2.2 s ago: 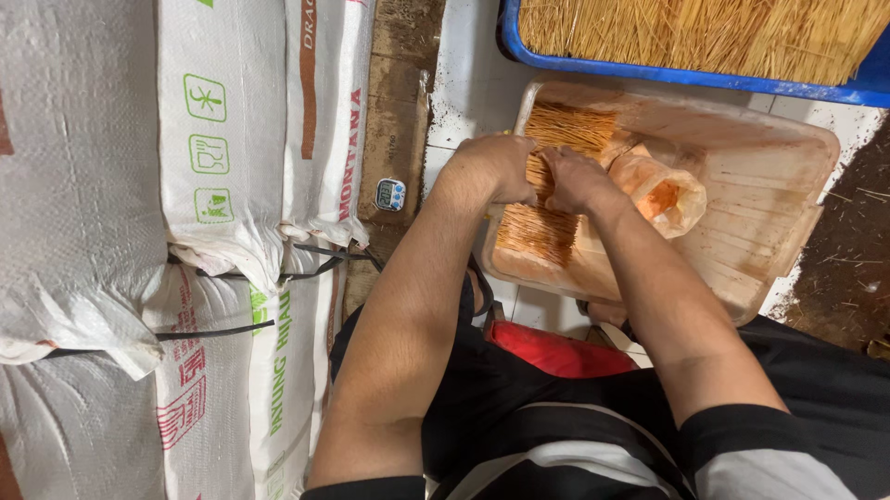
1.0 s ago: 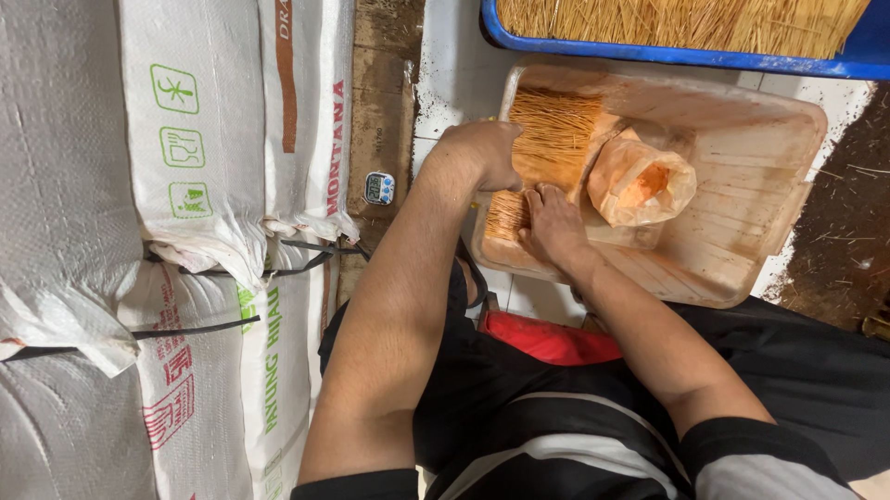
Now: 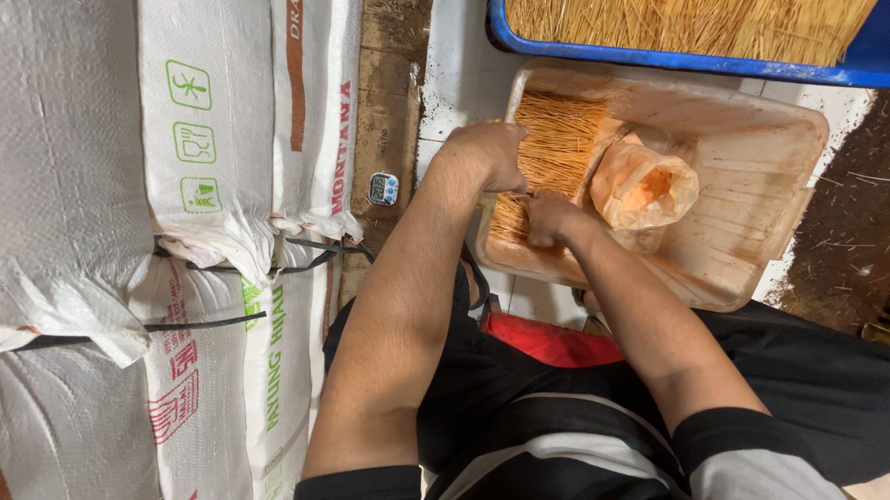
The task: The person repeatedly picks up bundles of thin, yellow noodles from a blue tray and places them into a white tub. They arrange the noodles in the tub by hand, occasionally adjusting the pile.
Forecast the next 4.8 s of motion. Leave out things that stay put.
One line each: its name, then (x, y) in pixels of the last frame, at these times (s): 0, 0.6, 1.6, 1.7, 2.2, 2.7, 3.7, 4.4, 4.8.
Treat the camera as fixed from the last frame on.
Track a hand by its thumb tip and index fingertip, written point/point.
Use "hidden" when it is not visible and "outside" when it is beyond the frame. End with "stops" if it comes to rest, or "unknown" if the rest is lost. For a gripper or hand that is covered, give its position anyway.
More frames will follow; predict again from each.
right hand: (536, 239)/(529, 209) (521, 239)/(520, 193) (529, 211)/(527, 194) (533, 214)/(533, 196) (536, 197)/(537, 193) (531, 244)/(535, 240) (530, 241)/(532, 236) (596, 187)/(585, 195) (588, 195)/(578, 214)

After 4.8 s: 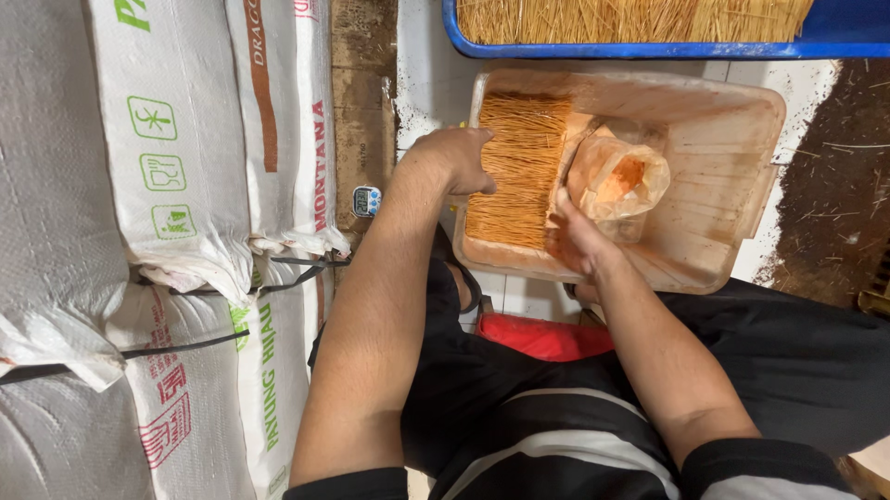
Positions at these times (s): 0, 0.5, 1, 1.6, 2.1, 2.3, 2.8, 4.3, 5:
right hand: (564, 189)/(560, 208) (584, 124)/(561, 136) (605, 195)/(610, 188) (596, 158)/(593, 144) (577, 145)/(576, 158) (568, 129)/(564, 139) (610, 160)/(617, 169) (515, 186)/(517, 193) (579, 101)/(568, 117)

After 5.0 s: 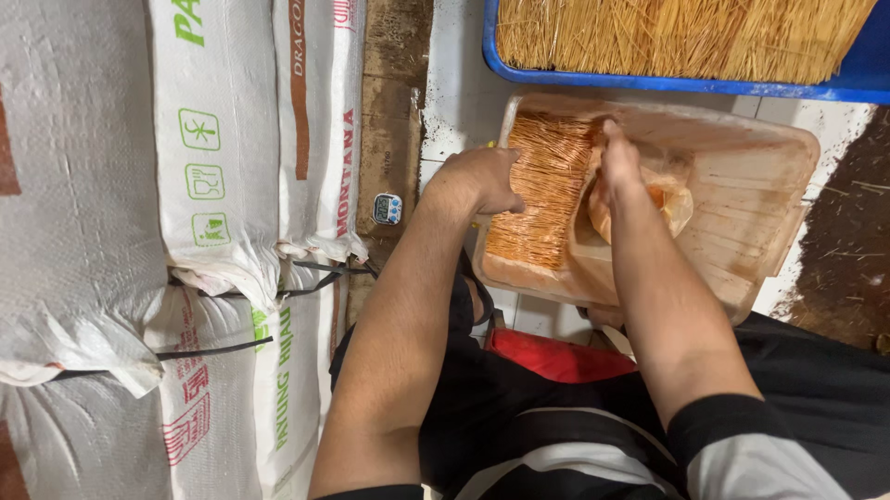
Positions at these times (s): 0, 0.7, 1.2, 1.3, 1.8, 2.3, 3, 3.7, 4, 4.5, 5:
left hand: (520, 214)/(515, 152) (517, 208)/(512, 142) (491, 171)/(468, 147) (494, 179)/(471, 161) (532, 155)/(518, 95) (587, 87)/(571, 17) outside outside outside outside outside
right hand: (609, 123)/(595, 137) (601, 157)/(596, 163) (701, 135)/(709, 140) (700, 139)/(712, 138) (702, 140)/(711, 124) outside outside outside outside outside outside

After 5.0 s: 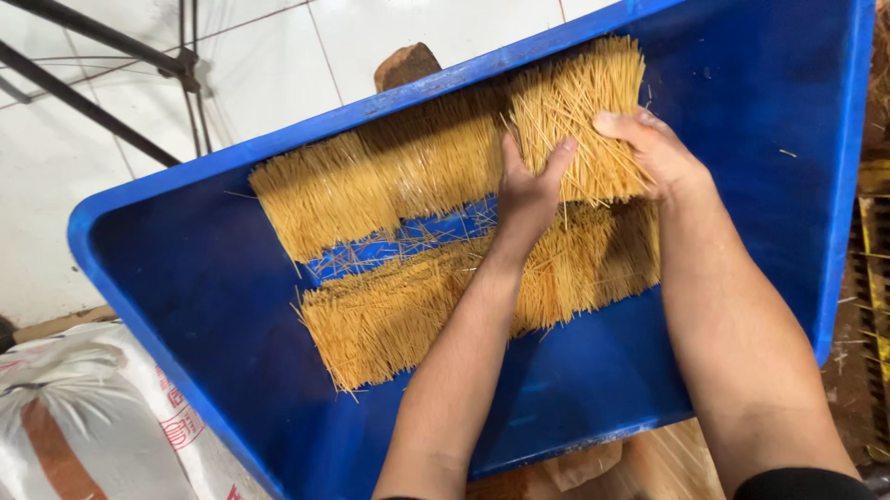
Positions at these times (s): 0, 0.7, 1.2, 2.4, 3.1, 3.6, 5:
bundle of thin yellow noodles: (578, 122) (490, 262) (488, 487) (497, 430) (501, 436) (515, 446) (519, 458)
left hand: (565, 135)/(498, 133) (480, 293)/(419, 266) outside (503, 481)/(504, 469) outside/(433, 499) outside/(446, 499) outside
right hand: (590, 116)/(608, 98) (504, 253)/(486, 224) outside/(464, 455) (518, 499)/(519, 460) (504, 460)/(492, 431) outside (492, 415)/(490, 402)

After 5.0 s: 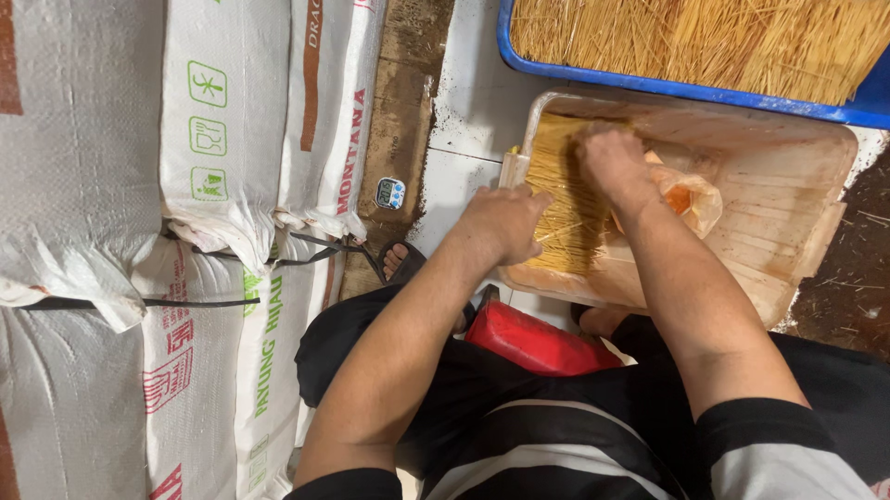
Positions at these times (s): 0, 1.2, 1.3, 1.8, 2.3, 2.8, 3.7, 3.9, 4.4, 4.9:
left hand: (538, 254)/(547, 197) (522, 227)/(535, 174) stops
right hand: (580, 146)/(582, 139) (549, 252)/(554, 246) (546, 258)/(551, 246) (579, 197)/(569, 184) (576, 163)/(582, 143) (584, 152)/(581, 135) (578, 155)/(575, 136) (586, 146)/(587, 142) (636, 130)/(635, 124) (646, 124)/(631, 125)

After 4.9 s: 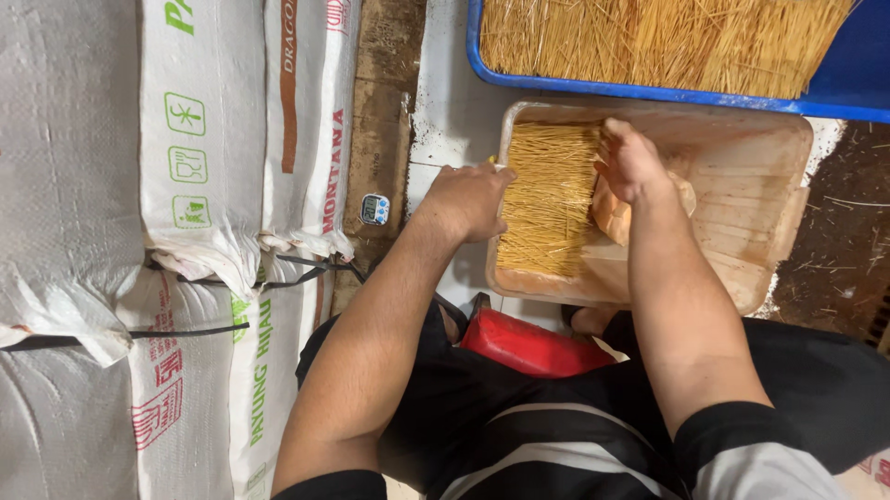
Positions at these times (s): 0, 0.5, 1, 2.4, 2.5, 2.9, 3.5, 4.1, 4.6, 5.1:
bundle of thin yellow noodles: (551, 199) (544, 196) (540, 196) (531, 198) (533, 198) (533, 197) (535, 194) (535, 190) (533, 191) (527, 192)
left hand: (502, 230)/(507, 173) (503, 231)/(515, 169) (505, 227)/(513, 163) (488, 199)/(484, 138) (491, 200)/(485, 139) (476, 184)/(468, 122) (485, 187)/(476, 127) (488, 192)/(492, 136) stops
right hand: (614, 118)/(602, 120) (611, 173)/(600, 184) (580, 209)/(582, 223) (539, 206)/(546, 185) (549, 196)/(547, 180) (551, 180)/(543, 170) (551, 159)/(555, 150) (552, 140)/(546, 125) (555, 146)/(544, 138) (568, 135)/(577, 121)

